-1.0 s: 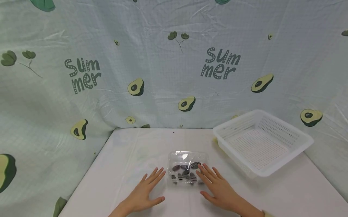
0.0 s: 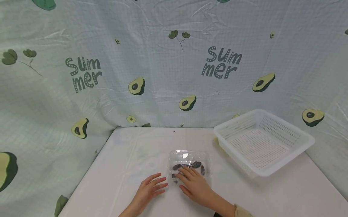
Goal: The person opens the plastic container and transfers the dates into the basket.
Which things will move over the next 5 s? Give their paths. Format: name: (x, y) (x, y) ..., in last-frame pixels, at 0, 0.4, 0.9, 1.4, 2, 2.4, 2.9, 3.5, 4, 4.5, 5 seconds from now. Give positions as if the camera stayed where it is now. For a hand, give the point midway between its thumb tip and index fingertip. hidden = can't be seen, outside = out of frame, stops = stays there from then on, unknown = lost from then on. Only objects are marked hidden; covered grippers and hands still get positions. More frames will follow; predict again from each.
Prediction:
left hand: (158, 175) (165, 177) (166, 177) (166, 176) (166, 177) (167, 177) (167, 178) (168, 178) (167, 173) (168, 170) (168, 171)
right hand: (175, 180) (168, 178) (167, 178) (167, 179) (167, 177) (166, 178) (168, 174) (193, 180) (205, 178) stops

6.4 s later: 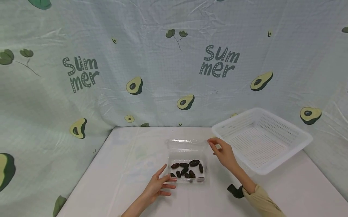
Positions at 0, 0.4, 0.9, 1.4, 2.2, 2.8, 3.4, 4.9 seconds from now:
left hand: (165, 169) (164, 169) (164, 169) (161, 169) (175, 164) (178, 165) unknown
right hand: (206, 143) (207, 139) (207, 142) (204, 150) (195, 161) (192, 162) (191, 164) (190, 165)

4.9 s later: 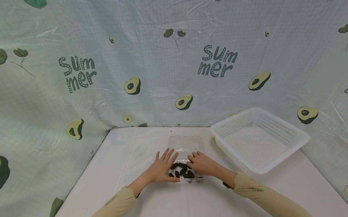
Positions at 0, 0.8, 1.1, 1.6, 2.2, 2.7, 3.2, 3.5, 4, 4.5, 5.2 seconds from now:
dark brown date: (190, 166) (206, 157) (219, 147) (238, 131) (246, 120) (248, 122) (245, 142) stops
right hand: (189, 165) (208, 156) (219, 145) (237, 131) (245, 121) (247, 123) (246, 123) (246, 124) (241, 128) (227, 136) (199, 156)

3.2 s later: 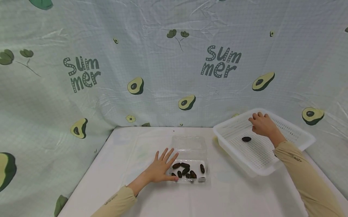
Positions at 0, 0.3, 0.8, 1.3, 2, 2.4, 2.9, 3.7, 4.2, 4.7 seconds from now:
right hand: (250, 124) (250, 124) (244, 128) (230, 136) (201, 157) (188, 164) (183, 165) (182, 166) (184, 167) (185, 166)

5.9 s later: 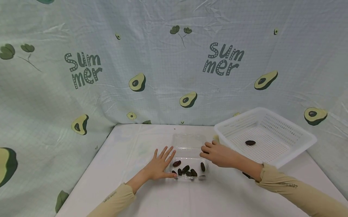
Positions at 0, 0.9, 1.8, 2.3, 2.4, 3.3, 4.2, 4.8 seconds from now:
right hand: (205, 156) (236, 134) (250, 123) (250, 124) (250, 125) (253, 125) (244, 130) (225, 140)

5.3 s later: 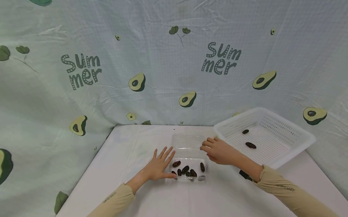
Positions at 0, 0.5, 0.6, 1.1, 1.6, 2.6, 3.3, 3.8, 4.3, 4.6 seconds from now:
dark brown date: (185, 169) (185, 169) (185, 169) (185, 169) (184, 170) (184, 168) (196, 153) (211, 142) (230, 130) (239, 124)
right hand: (202, 152) (187, 163) (185, 164) (181, 169) (180, 170) (182, 168) (193, 157) (209, 146) (227, 132) (236, 126)

